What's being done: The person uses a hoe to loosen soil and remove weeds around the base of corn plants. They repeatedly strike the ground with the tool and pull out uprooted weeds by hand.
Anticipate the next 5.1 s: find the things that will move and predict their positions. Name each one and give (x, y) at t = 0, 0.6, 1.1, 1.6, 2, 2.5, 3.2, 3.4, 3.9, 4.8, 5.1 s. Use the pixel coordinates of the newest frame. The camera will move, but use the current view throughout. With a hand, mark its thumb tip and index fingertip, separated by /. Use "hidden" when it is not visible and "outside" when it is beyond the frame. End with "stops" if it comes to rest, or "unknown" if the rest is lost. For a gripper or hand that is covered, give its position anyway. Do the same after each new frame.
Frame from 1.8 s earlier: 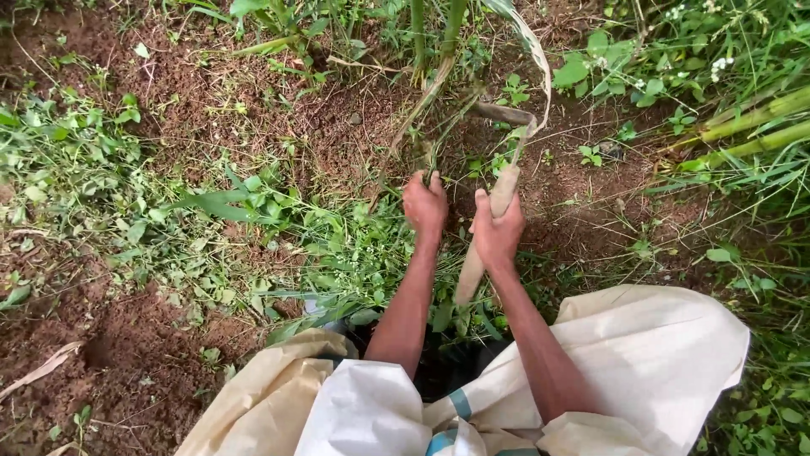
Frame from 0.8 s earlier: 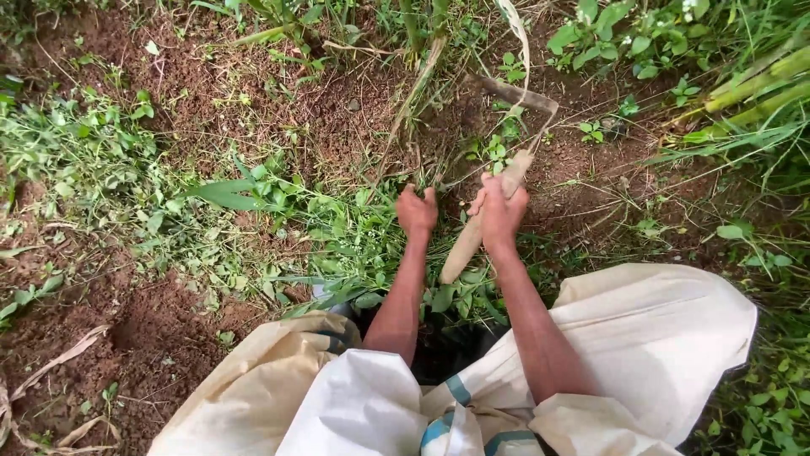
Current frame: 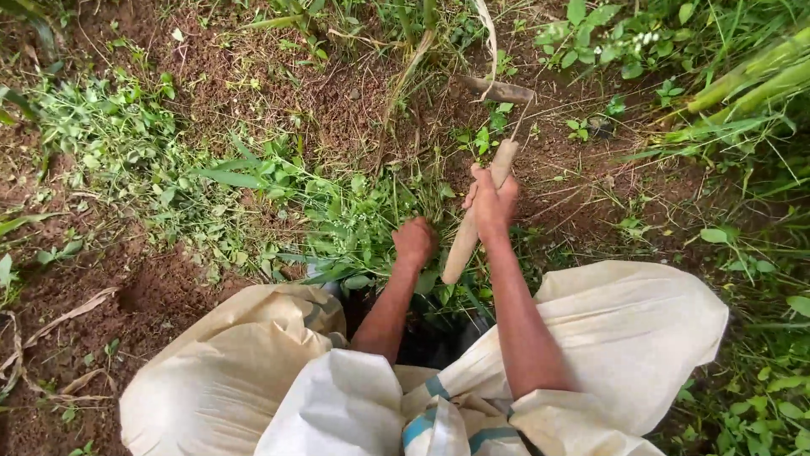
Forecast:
small hoe with wooden handle: (501, 165) (501, 174) (485, 182) (521, 178) (500, 170) (475, 171) (467, 167) (476, 168) (480, 169) (489, 172) (505, 165)
tuft of thin grass weeds: (421, 209) (436, 150) (428, 160) (381, 170) hidden hidden hidden hidden hidden hidden hidden
left hand: (436, 235)/(430, 235) (438, 158)/(440, 162) (432, 161)/(444, 176) (376, 179)/(386, 190) (400, 185)/(382, 180) (397, 150)/(408, 153) (435, 189)/(434, 188) (429, 174)/(409, 151) (418, 179)/(423, 175) (423, 157)/(427, 170) (451, 174)/(439, 188)
right hand: (478, 167)/(474, 180) (481, 176)/(478, 180) (468, 189)/(467, 196) (496, 175)/(498, 178) (476, 171)/(477, 176) (455, 177)/(452, 183) (449, 172)/(446, 179) (458, 174)/(455, 179) (462, 176)/(460, 181) (470, 176)/(467, 182) (481, 170)/(481, 175)

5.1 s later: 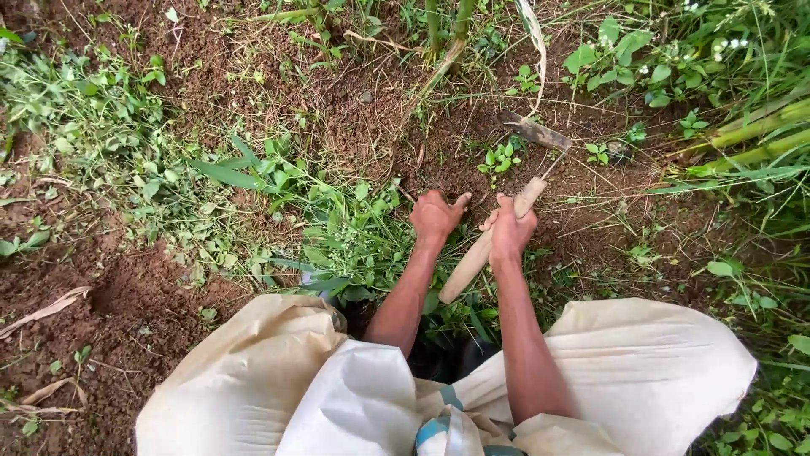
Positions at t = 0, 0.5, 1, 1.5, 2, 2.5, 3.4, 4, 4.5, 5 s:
small hoe with wooden handle: (526, 196) (544, 204) (555, 203) (549, 205) (540, 204) (538, 213) (527, 211) (515, 213) (515, 214) (473, 213)
small bright green seedling: (499, 160) (499, 160) (499, 160) (490, 140) (422, 134) (405, 166) (405, 166) (405, 166) (405, 166) hidden
left hand: (464, 197)/(450, 210) (445, 155)/(447, 169) (509, 191)/(513, 182) (490, 154)/(489, 152) (423, 139)/(424, 136) (481, 192)/(497, 166) (491, 185)/(499, 178) (478, 170)/(476, 174) (473, 218)/(463, 211) (441, 167)/(435, 177)
right hand: (501, 199)/(501, 204) (521, 204)/(521, 207) (528, 198)/(529, 203) (523, 200)/(523, 205) (514, 197)/(511, 202) (511, 205)/(508, 211) (503, 201)/(499, 211) (494, 206)/(489, 219) (492, 208)/(491, 218) (450, 209)/(448, 222)

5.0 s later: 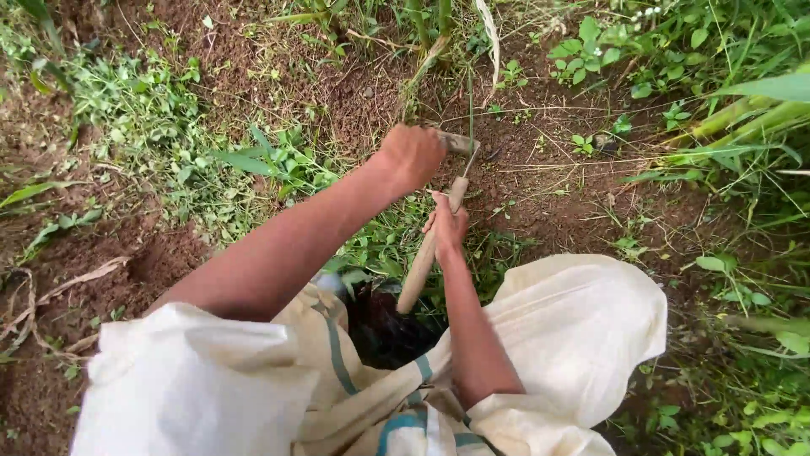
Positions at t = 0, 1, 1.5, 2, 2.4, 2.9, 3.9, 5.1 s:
small hoe with wooden handle: (453, 199) (490, 180) (482, 187) (482, 189) (484, 189) (473, 178) (482, 183) (482, 183)
dry brown corn leaf: (421, 70) (421, 70) (421, 70) (421, 70) (411, 86) (445, 102) (435, 109) (436, 89)
left hand: (419, 153)/(415, 163) (407, 102)/(399, 95) (420, 209)/(424, 215) (419, 64)/(415, 47) (440, 62)/(431, 51) (428, 105)/(431, 108) (413, 114)/(417, 122) (394, 77)/(399, 80)
right hand: (433, 195)/(433, 208) (467, 172)/(463, 179) (459, 179)/(456, 189) (462, 180)/(458, 193) (465, 181)/(460, 195) (453, 172)/(449, 184) (444, 97)/(445, 97) (439, 99)/(440, 93)

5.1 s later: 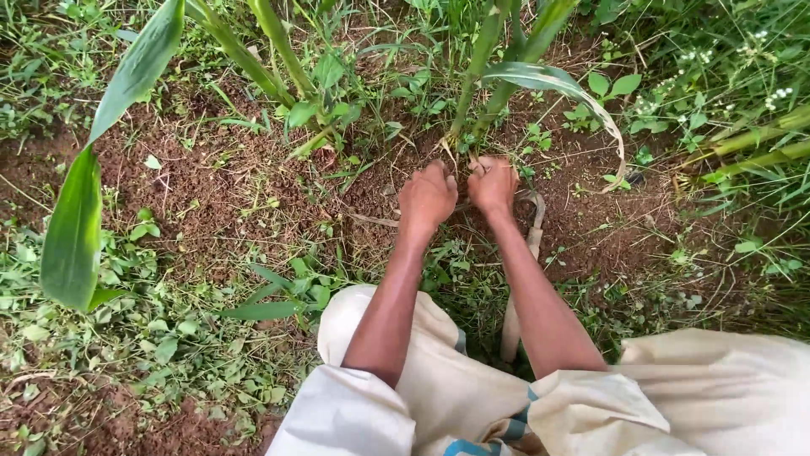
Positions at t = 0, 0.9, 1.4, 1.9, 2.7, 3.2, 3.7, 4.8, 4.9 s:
dry brown corn leaf: (459, 167) (485, 153) (479, 160) (480, 155) (490, 160) (461, 248) hidden (461, 260) (463, 261)
left hand: (450, 179)/(443, 176) (483, 167)/(484, 170) (473, 167)/(482, 176) (472, 175)/(478, 184) (482, 201)/(487, 210) (448, 269)/(447, 272) (460, 150)/(445, 134) (453, 295)/(454, 301) (465, 290)/(468, 295)
right hand: (474, 179)/(469, 171) (494, 172)/(489, 168) (522, 161)/(527, 132) (476, 171)/(471, 166) (492, 187)/(482, 183) (464, 259)/(450, 249) (463, 215)/(457, 209) (481, 213)/(473, 204) (499, 211)/(497, 220)

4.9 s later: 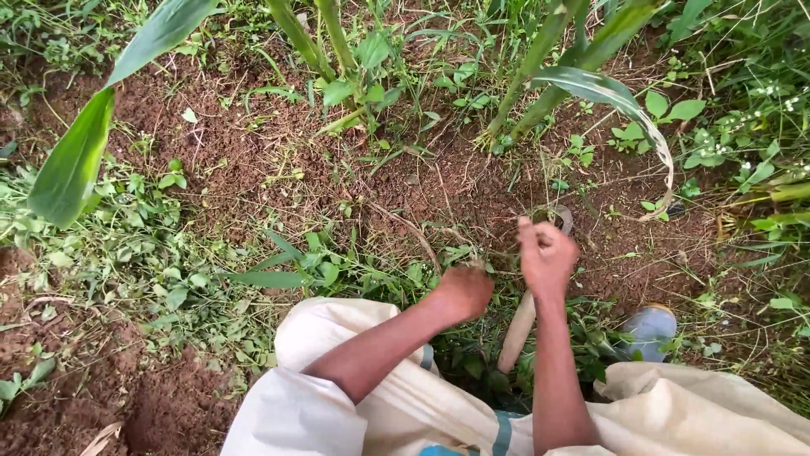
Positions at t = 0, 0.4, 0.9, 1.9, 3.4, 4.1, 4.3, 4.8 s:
small hoe with wooden handle: (542, 272) (549, 267) (534, 271) (456, 206) (427, 258) (452, 254) (449, 251) (459, 247)
dry brown corn leaf: (476, 266) (458, 277) (458, 277) (458, 277) (458, 277) hidden hidden hidden
clump of long grass weeds: hidden (416, 105) (370, 111) (364, 193) (363, 209) (350, 224) (331, 251) hidden
left hand: (472, 295)/(474, 301) (460, 174)/(455, 172) (393, 172)/(386, 161) (384, 215)/(389, 228) (389, 237)/(396, 255) (352, 259)/(359, 271) (326, 278)/(334, 281) (384, 163)/(330, 143)
right hand: (522, 222)/(519, 231) (539, 286)/(561, 292) (492, 303)/(506, 300) (442, 238)/(453, 224) (414, 296)/(429, 276) (425, 287)/(432, 279) (424, 288)/(432, 283) (434, 276)/(437, 271)

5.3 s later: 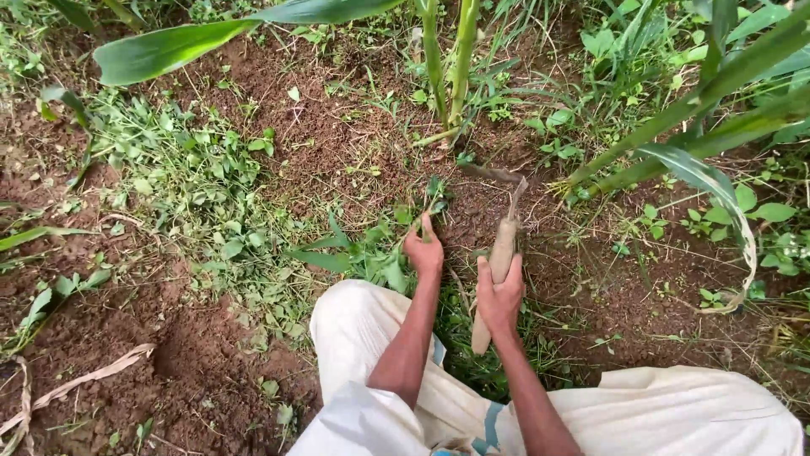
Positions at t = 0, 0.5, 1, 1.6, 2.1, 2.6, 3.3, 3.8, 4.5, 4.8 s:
small hoe with wooden handle: (504, 246) (501, 240) (493, 243) (468, 259) (473, 274) (475, 233) (480, 234) (497, 235) (464, 279) (486, 265)
broad-leaved green weed bunch: (428, 205) (424, 218) (409, 225) (424, 206) (495, 219) (438, 214) (422, 218) (408, 228) (408, 240) (424, 253)
left hand: (428, 231)/(424, 230) (437, 232)/(442, 234) (436, 244)/(427, 235) (432, 221)/(397, 204) (474, 233)/(461, 222) (443, 231)/(425, 219) (440, 241)/(427, 234) (435, 249)/(436, 247) (436, 260)/(437, 261) (437, 273)/(430, 276)
right hand: (482, 260)/(492, 261) (481, 254)/(491, 251) (474, 257)/(484, 255) (457, 277)/(454, 283) (460, 295)/(461, 295) (463, 248)/(470, 250) (465, 245)/(473, 247) (470, 244)/(479, 244) (458, 304)/(467, 295) (470, 283)/(478, 283)

